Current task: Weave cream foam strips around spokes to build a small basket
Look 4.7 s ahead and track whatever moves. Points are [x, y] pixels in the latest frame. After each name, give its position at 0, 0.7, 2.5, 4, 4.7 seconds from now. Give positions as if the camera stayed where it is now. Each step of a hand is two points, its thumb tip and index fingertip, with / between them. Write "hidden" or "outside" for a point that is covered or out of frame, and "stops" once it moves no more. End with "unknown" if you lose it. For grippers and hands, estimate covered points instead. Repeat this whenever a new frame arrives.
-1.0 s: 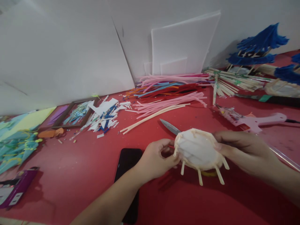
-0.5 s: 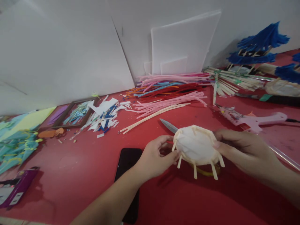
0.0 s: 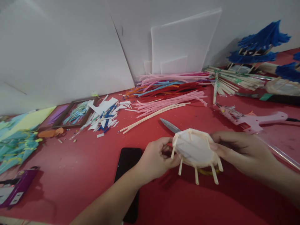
small cream basket with stick spokes: [195, 149] [193, 148] [189, 155] [185, 151] [180, 142]
long cream foam strip: [152, 115] [152, 115] [140, 119] hidden [186, 90]
bunch of cream foam strips: [156, 113] [156, 113] [144, 118] [145, 109] [163, 109]
left hand: [188, 160]/[184, 147] [190, 164]/[180, 148] [183, 158]/[181, 135] [177, 146]/[173, 135] [172, 136]/[173, 130]
right hand: [203, 147]/[213, 157] [205, 141]/[215, 153] [141, 122]/[137, 116] [143, 114]/[141, 107] [208, 85]/[193, 82]

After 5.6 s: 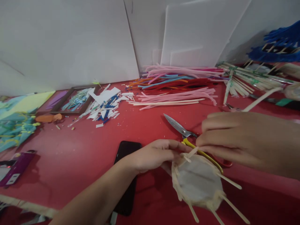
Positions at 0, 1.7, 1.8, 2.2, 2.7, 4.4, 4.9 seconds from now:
small cream basket with stick spokes: [197, 181] [185, 136] [184, 134] [182, 132] [169, 118] [176, 124] [175, 124]
long cream foam strip: [248, 109] hidden [198, 133] [193, 143] [186, 154] [202, 184] [201, 182]
left hand: [182, 161]/[193, 155] [179, 133]/[181, 122] [178, 133]/[179, 121] [180, 132]/[177, 122] [165, 122]/[161, 113] [170, 123]/[166, 118] [169, 123]/[164, 119]

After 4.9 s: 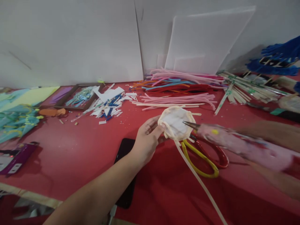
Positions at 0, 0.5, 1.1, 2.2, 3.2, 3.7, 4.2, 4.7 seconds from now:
small cream basket with stick spokes: [176, 124] [180, 128] [183, 129] [181, 132] [181, 132] [171, 125] [174, 124] [173, 123]
long cream foam strip: [198, 178] [200, 181] [201, 183] [202, 184] [201, 183] [199, 177] [205, 180] [191, 134]
pink hot glue gun: hidden hidden [222, 151] [223, 148] [225, 144] [250, 145] [283, 147] [283, 147]
left hand: [171, 122]/[166, 119] [180, 130]/[169, 125] [181, 130]/[172, 129] [179, 130]/[172, 129] [177, 129]/[170, 128] [166, 123]/[161, 123] [168, 123]/[162, 123] [167, 125]/[164, 124]

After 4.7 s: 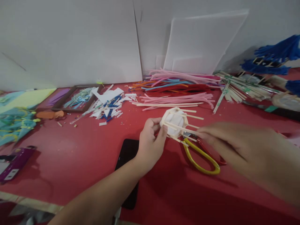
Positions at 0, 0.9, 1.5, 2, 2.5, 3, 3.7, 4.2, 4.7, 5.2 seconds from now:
small cream basket with stick spokes: [175, 122] [178, 123] [182, 125] [181, 124] [182, 124] [184, 124] [185, 128] [185, 127] [187, 126] [189, 124]
long cream foam strip: [193, 133] [183, 134] [224, 181] [233, 183] [232, 183] [226, 182] [227, 185] [230, 185] [242, 193] [255, 199]
left hand: [169, 125]/[165, 124] [172, 127]/[170, 124] [173, 134]/[176, 127] [174, 134]/[176, 128] [174, 136]/[178, 128] [177, 138]/[179, 129] [185, 140]/[178, 139] [185, 139]/[173, 134] [184, 137]/[178, 131] [186, 136]/[177, 128]
right hand: [206, 133]/[202, 145] [181, 130]/[173, 132] [182, 126]/[177, 131] [182, 128]/[174, 130] [181, 129]/[174, 129] [179, 129]/[176, 128] [179, 134]/[178, 136] [182, 136]/[173, 132] [185, 135]/[176, 134] [186, 133]/[184, 136]

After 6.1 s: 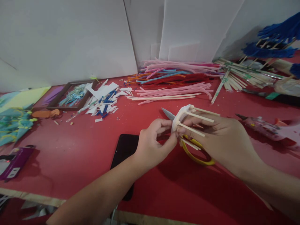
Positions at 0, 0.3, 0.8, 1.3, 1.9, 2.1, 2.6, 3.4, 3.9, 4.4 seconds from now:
small cream basket with stick spokes: [182, 118] [181, 118] [179, 116] [179, 116] [179, 115] [177, 116] [173, 119] [173, 119] [177, 119] [180, 120]
long cream foam strip: [255, 193] [262, 198] hidden hidden hidden hidden [193, 118] [214, 105] [261, 139] [264, 136]
left hand: [180, 135]/[175, 130] [179, 134]/[174, 130] [173, 126]/[169, 121] [172, 126]/[170, 123] [177, 129]/[168, 115] [172, 126]/[169, 118] [170, 121]/[167, 116] [169, 122]/[167, 116] [172, 123]/[173, 118] [176, 128]/[173, 122]
right hand: [177, 127]/[179, 130] [176, 128]/[179, 131] [181, 123]/[177, 123] [184, 122]/[176, 123] [184, 122]/[180, 124] [182, 123]/[180, 125] [192, 118]/[212, 129] [187, 125]/[173, 120] [188, 127]/[183, 130] [186, 127]/[178, 127]

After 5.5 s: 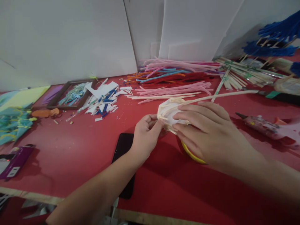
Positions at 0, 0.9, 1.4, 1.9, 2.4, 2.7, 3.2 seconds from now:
small cream basket with stick spokes: [172, 113] [171, 110] [176, 105] [186, 117] [173, 110] [177, 114] [179, 120]
long cream foam strip: [216, 96] [200, 68] [192, 45] [236, 65] [238, 83] [248, 118] [261, 141]
left hand: [168, 117]/[163, 119] [162, 119]/[160, 119] [165, 120]/[161, 117] [173, 122]/[168, 124] [171, 118]/[165, 120] [173, 122]/[172, 121] [176, 128]/[174, 126]
right hand: [178, 130]/[172, 127] [170, 131]/[171, 130] [176, 125]/[177, 128] [180, 120]/[197, 96] [190, 126]/[180, 124] [184, 124]/[177, 121] [184, 122]/[178, 125]

